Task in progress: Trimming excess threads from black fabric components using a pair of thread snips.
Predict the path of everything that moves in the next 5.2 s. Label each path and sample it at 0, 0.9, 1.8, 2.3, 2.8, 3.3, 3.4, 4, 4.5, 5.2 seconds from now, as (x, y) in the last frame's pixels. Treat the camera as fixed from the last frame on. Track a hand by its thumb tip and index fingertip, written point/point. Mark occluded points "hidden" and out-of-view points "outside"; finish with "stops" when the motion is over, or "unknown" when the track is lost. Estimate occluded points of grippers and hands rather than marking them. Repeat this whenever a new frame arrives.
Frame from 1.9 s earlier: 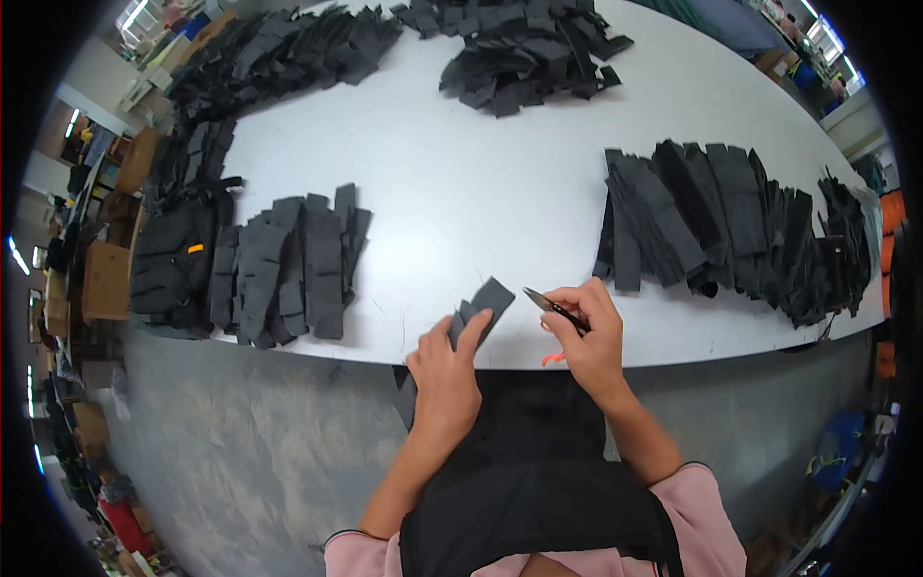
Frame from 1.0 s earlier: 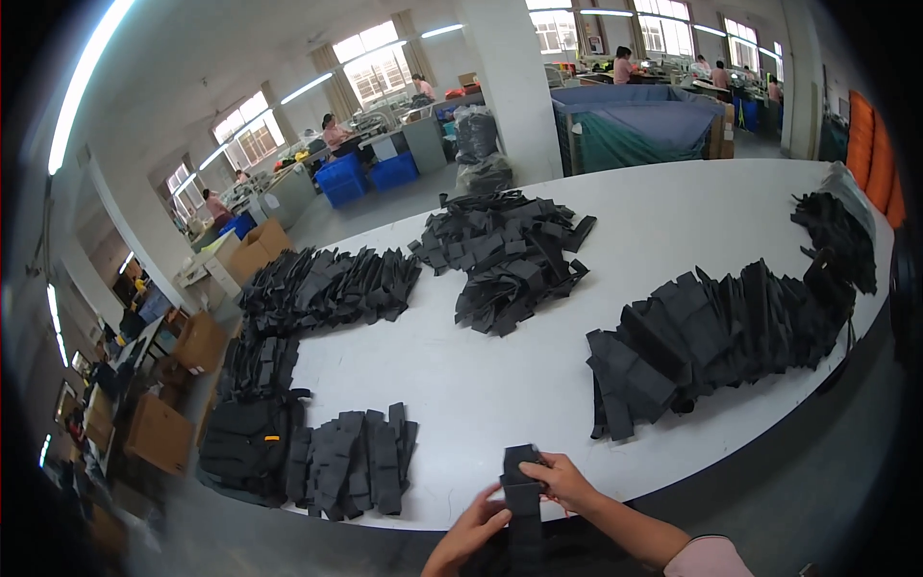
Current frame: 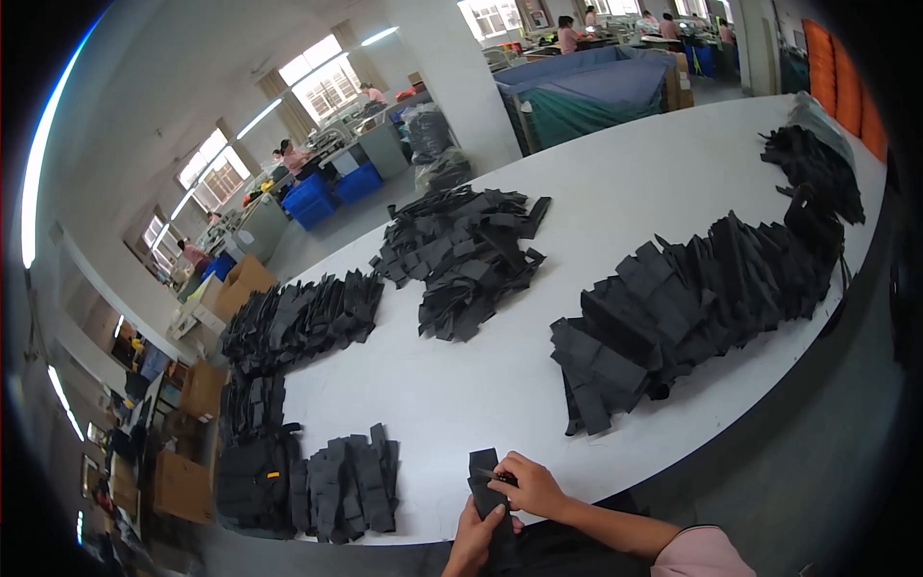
black fabric strip: (490, 502) (526, 488) (483, 510) (470, 511) (472, 513) (475, 515) (475, 515) (483, 517) (477, 512) (476, 527)
thread snips: (502, 477) (540, 459) (505, 496) (486, 500) (484, 503) (483, 506) (483, 505) (489, 503) (506, 518) (489, 521)
left hand: (499, 503)/(498, 493) (519, 488)/(531, 481) (475, 515)/(495, 510) (468, 515)/(484, 511) (466, 519)/(484, 509) (470, 520)/(489, 510) (470, 520)/(489, 511) (477, 522)/(494, 513) (475, 516)/(483, 512) (477, 535)/(482, 525)
right hand: (492, 484)/(499, 476) (525, 474)/(530, 466) (514, 499)/(500, 489) (491, 503)/(477, 494) (495, 504)/(477, 495) (495, 505)/(477, 496) (495, 506)/(478, 498) (497, 504)/(482, 495) (496, 520)/(485, 515) (493, 525)/(480, 514)

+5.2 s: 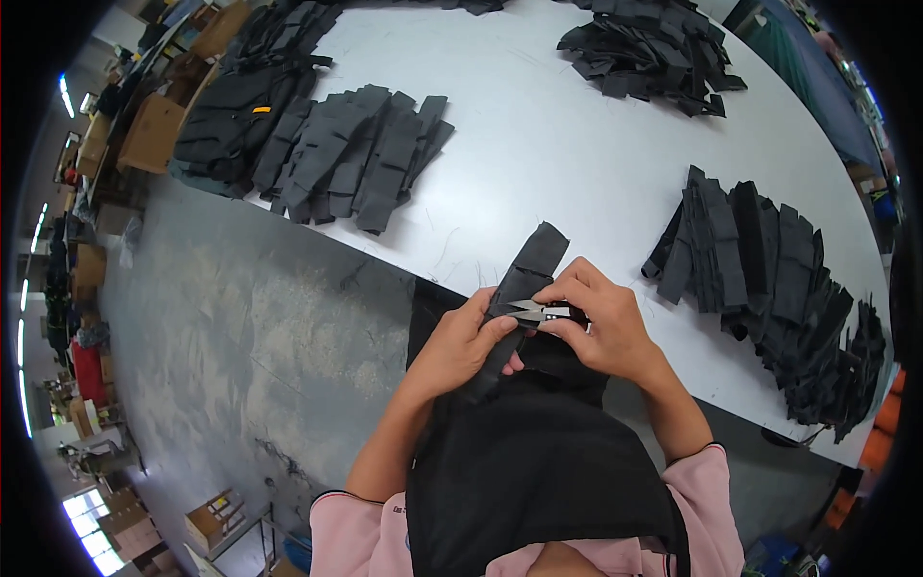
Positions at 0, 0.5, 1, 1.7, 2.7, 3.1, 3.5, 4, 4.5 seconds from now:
black fabric strip: (512, 303) (513, 316) (500, 290) (500, 286) (503, 292) (506, 293) (513, 299) (509, 308) (494, 316)
thread snips: (548, 313) (536, 322) (566, 317) (549, 313) (560, 287) (562, 290) (557, 287) (556, 298) (542, 306)
left hand: (511, 316)/(516, 303) (518, 330)/(518, 318) (501, 303)/(500, 281) (499, 297)/(499, 275) (503, 294)/(514, 291) (507, 295)/(515, 291) (514, 302)/(522, 298) (512, 311)/(518, 305) (496, 323)/(506, 313)
right hand: (547, 320)/(547, 297) (550, 330)/(541, 310) (563, 325)/(561, 305) (552, 318)/(554, 301) (556, 295)/(564, 272) (558, 300)/(567, 277) (559, 297)/(564, 277) (558, 306)/(562, 288) (545, 314)/(550, 299)

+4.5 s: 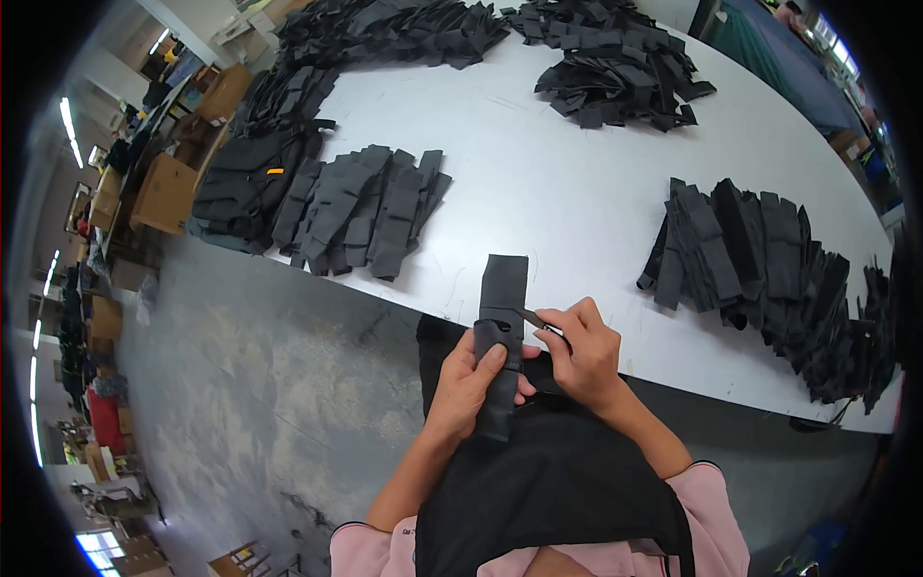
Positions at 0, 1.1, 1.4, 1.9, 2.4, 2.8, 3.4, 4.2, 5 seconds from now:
black fabric strip: (499, 338) (331, 294) (237, 329) (187, 395) (166, 397) (142, 381) (124, 361) (120, 305) (130, 218)
thread snips: (541, 323) (325, 277) (254, 315) (216, 401) (188, 396) (161, 373) (137, 369) (126, 315) (135, 237)
left hand: (501, 342)/(510, 334) (322, 316)/(337, 298) (227, 330)/(247, 324) (177, 390)/(187, 385) (156, 394)/(165, 388) (133, 378)/(143, 374) (118, 359)/(126, 355) (114, 302)/(123, 300) (125, 212)/(132, 211)
right hand: (545, 330)/(546, 315) (330, 283)/(320, 265) (257, 322)/(252, 308) (222, 405)/(210, 394) (195, 397)/(181, 391) (166, 370)/(154, 368) (141, 371)/(133, 364) (128, 319)/(123, 308) (139, 235)/(133, 233)

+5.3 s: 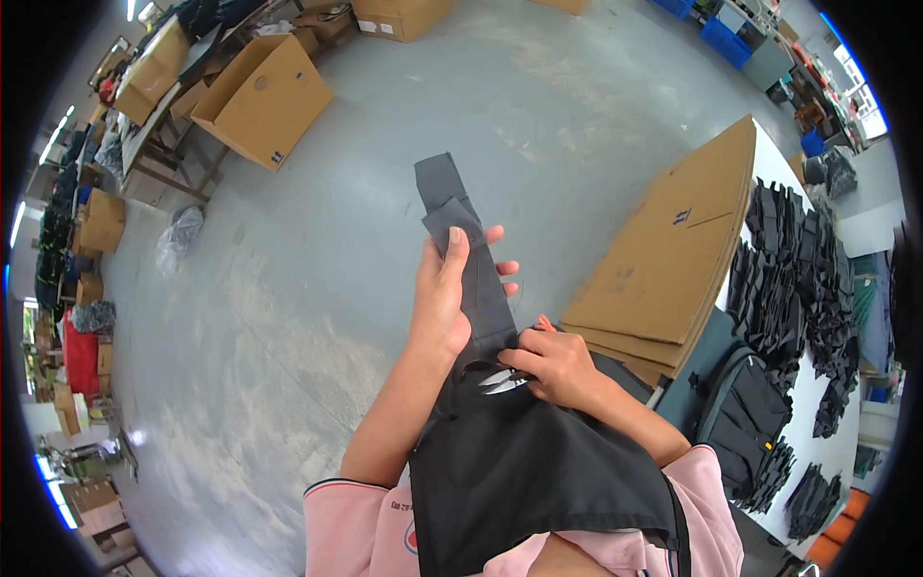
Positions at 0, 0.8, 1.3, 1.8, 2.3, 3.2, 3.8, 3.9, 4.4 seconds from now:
black fabric strip: (472, 257) (555, 49) (602, 17) outside outside (704, 1) (727, 4) (731, 7) (757, 24)
thread snips: (512, 378) (597, 101) (632, 45) (629, 2) outside (706, 8) (721, 9) (726, 12) (759, 33)
left hand: (461, 224)/(472, 231) (557, 33)/(558, 48) (602, 6)/(604, 18) outside outside outside/(706, 4) (728, 2)/(728, 7) (732, 5)/(732, 10) (756, 21)/(758, 27)
right hand: (525, 366)/(507, 356) (592, 107)/(602, 91) (629, 49)/(633, 39) (629, 7)/outside (654, 5)/outside (708, 12)/(710, 7) (721, 11)/(724, 9) (726, 14)/(729, 12) (756, 31)/(759, 30)

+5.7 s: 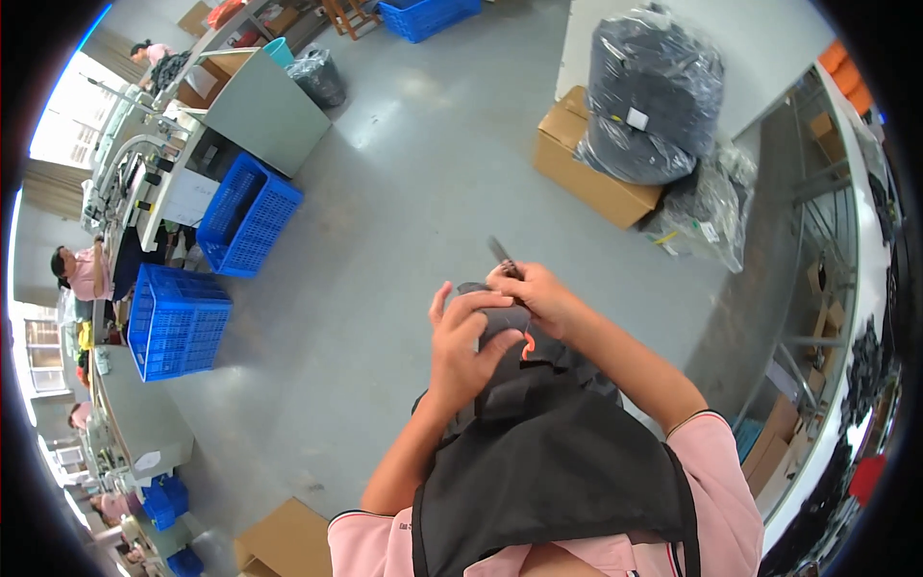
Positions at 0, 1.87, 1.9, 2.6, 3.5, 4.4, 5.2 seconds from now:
black fabric strip: (498, 317) outside outside outside outside outside outside
thread snips: (509, 267) outside outside outside outside outside outside
left hand: (514, 337)/(489, 339) outside outside outside outside outside outside
right hand: (493, 285)/(491, 291) outside outside outside outside outside outside

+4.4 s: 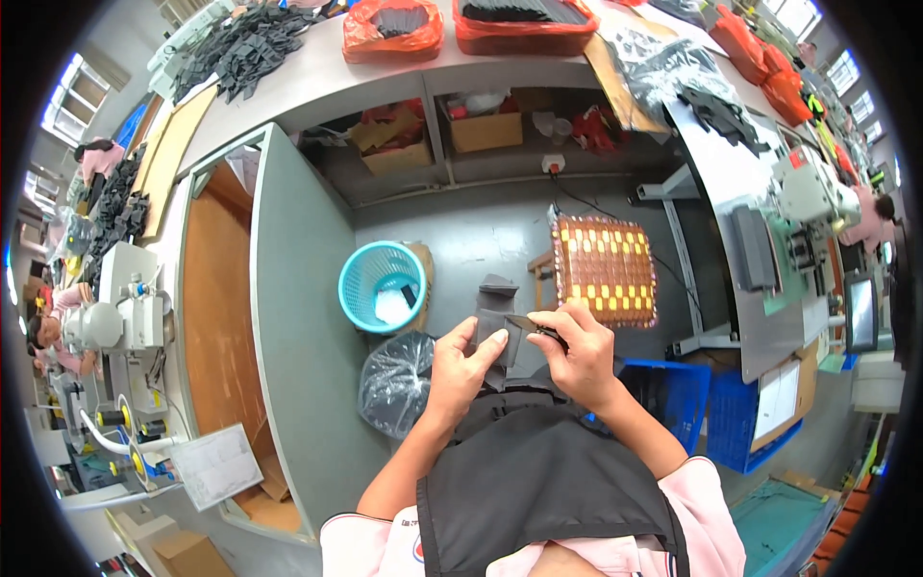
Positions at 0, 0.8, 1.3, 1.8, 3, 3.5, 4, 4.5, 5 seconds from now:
black fabric strip: (498, 332) (416, 125) (406, 86) (378, 87) (272, 90) (273, 84) (275, 78) (269, 66) (275, 60)
thread snips: (538, 327) (435, 106) (415, 67) (404, 49) (293, 74) (286, 62) (282, 62) (284, 47) (281, 47)
left hand: (503, 333)/(503, 330) (428, 122)/(426, 134) (412, 80)/(410, 88) (378, 81)/(385, 87) (267, 89)/(271, 90) (267, 82)/(272, 84) (269, 77)/(271, 83) (261, 65)/(265, 70) (268, 61)/(271, 65)
right hand: (536, 336)/(539, 318) (444, 114)/(430, 96) (424, 72)/(411, 61) (405, 58)/(393, 48) (291, 78)/(290, 75) (287, 65)/(284, 60) (286, 63)/(282, 57) (282, 48)/(285, 47) (284, 48)/(282, 42)

